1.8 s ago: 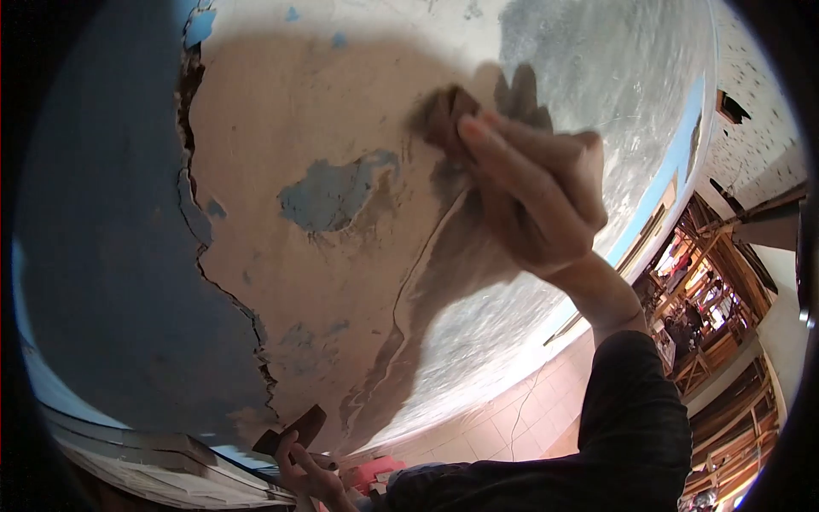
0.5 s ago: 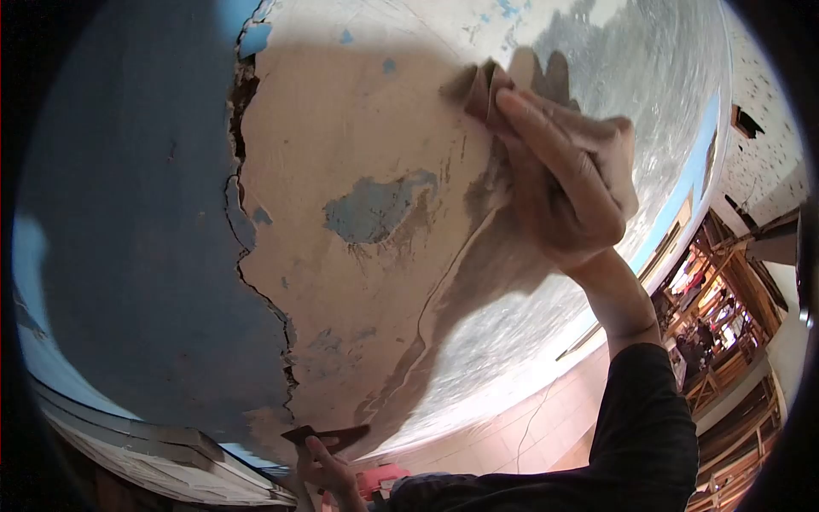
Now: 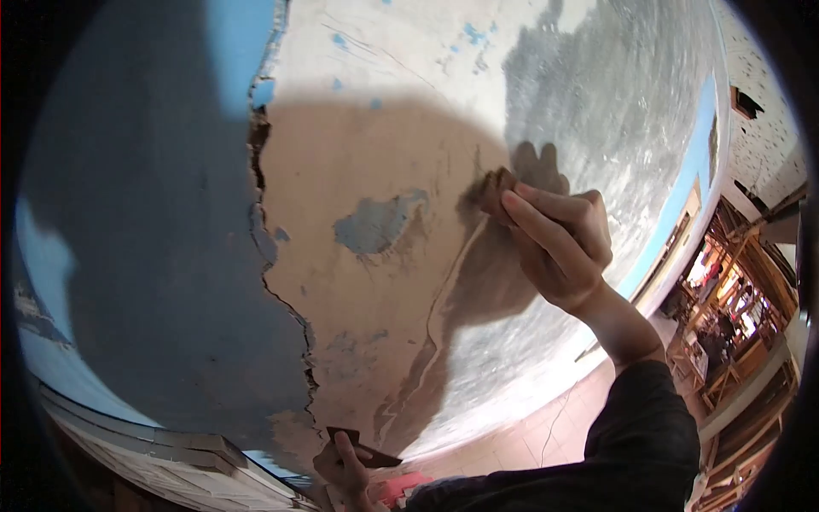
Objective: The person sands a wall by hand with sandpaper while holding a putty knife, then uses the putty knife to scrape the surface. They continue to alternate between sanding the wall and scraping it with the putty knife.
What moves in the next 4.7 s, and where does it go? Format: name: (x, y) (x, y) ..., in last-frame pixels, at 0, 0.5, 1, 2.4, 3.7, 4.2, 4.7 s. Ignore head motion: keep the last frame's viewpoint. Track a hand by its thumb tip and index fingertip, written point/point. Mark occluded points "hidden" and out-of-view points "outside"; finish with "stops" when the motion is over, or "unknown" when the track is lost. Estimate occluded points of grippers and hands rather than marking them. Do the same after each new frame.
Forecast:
reddish sandpaper sheet with pale backing: (496, 192) (472, 115) (489, 179) (520, 193) (516, 421) (526, 407) (518, 401)
curled reddish-brown sandpaper sheet: (365, 449) (368, 451) (386, 454) (376, 445) hidden hidden hidden
putty knife: hidden hidden hidden (357, 431) (506, 399) (497, 391) (482, 392)
left hand: (333, 431)/(363, 454) (335, 432)/(365, 453) (357, 437)/(381, 459) (344, 417)/(361, 440) (521, 408)/(504, 416) (514, 413)/(504, 413) (503, 411)/(493, 411)
right hand: (507, 210)/(508, 187) (499, 166)/(499, 135) (503, 208)/(502, 192) (519, 208)/(527, 213) (526, 429)/(520, 422) (543, 410)/(544, 400) (534, 394)/(532, 385)

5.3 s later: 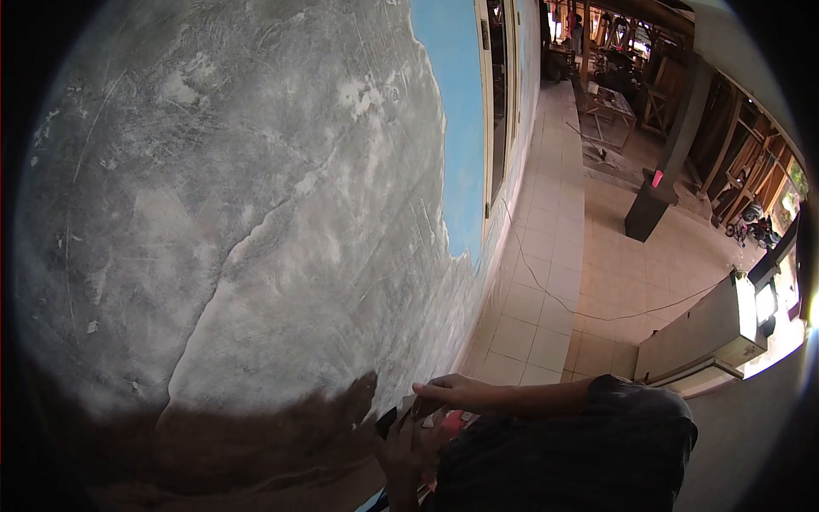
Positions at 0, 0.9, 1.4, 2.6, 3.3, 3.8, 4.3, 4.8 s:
reddish sandpaper sheet with pale backing: (424, 407) (436, 367) (169, 234) (99, 469) hidden (132, 472) hidden (116, 499)
curled reddish-brown sandpaper sheet: hidden (390, 417) (389, 456) (354, 501) (364, 508) outside outside outside
putty knife: (386, 422) (361, 445) (355, 468) hidden hidden hidden hidden outside
left hand: (431, 427)/(418, 417) (392, 438)/(387, 434) (384, 472)/(383, 462) (339, 500)/(351, 495) (345, 506)/(357, 500) (346, 509)/(364, 509) outside outside/(139, 506)
right hand: (417, 383)/(419, 408) (444, 353)/(438, 359) (266, 313)/(159, 302) outside unknown

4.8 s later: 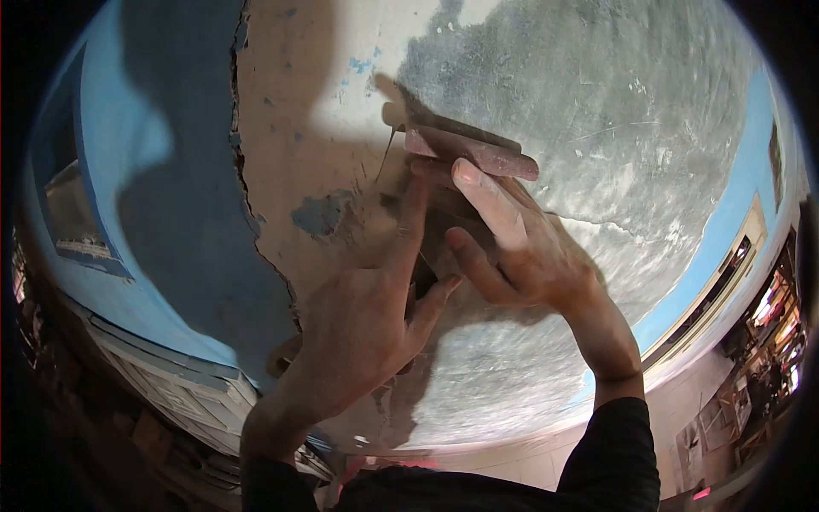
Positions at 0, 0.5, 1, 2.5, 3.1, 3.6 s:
reddish sandpaper sheet with pale backing: (458, 160) (463, 201) (450, 189) (447, 114) (481, 120) (443, 122)
curled reddish-brown sandpaper sheet: (421, 284) hidden hidden (400, 417) (389, 431) (463, 441)
putty knife: (287, 355) (299, 353) (289, 350) (332, 414) (325, 438) hidden
left hand: (445, 286)/(410, 187) (459, 284)/(415, 209) (446, 282)/(407, 199) (427, 402)/(427, 371) (411, 416)/(411, 397) (472, 461)/(484, 447)
right hand: (461, 229)/(450, 158) (504, 272)/(478, 251) (478, 273)/(451, 250) (396, 229)/(382, 159) (420, 229)/(409, 160) (397, 218)/(380, 158)

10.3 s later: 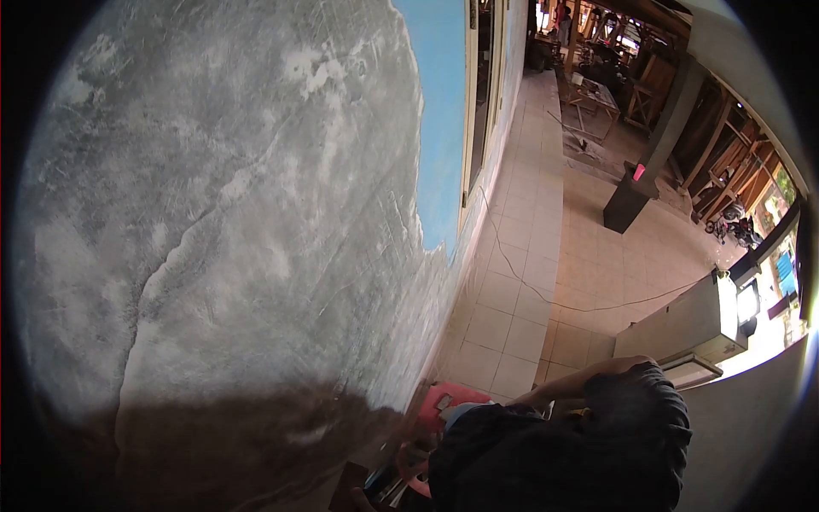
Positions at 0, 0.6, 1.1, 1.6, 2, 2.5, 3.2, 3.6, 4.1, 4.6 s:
curled reddish-brown sandpaper sheet: (349, 488) (348, 494) (350, 506) (349, 493) (378, 471) (371, 469) (372, 475) (374, 486) outside (346, 511)
putty knife: hidden hidden outside outside (411, 499) (402, 496) (406, 502) outside outside outside
left hand: (347, 458)/(339, 456) (349, 470)/(342, 467) (356, 501)/(349, 498) (356, 488)/(349, 493) (391, 470)/(370, 470) (380, 466)/(372, 461) (387, 474)/(381, 466) (386, 488)/(383, 472) outside/(351, 505) outside/(352, 497)
right hand: (506, 413)/(513, 424) (496, 408)/(504, 421) (511, 403)/(518, 419) (531, 398)/(530, 416) (537, 406)/(530, 426) (513, 426)/(512, 432) (488, 413)/(480, 400) (391, 481)/(372, 478) outside unknown

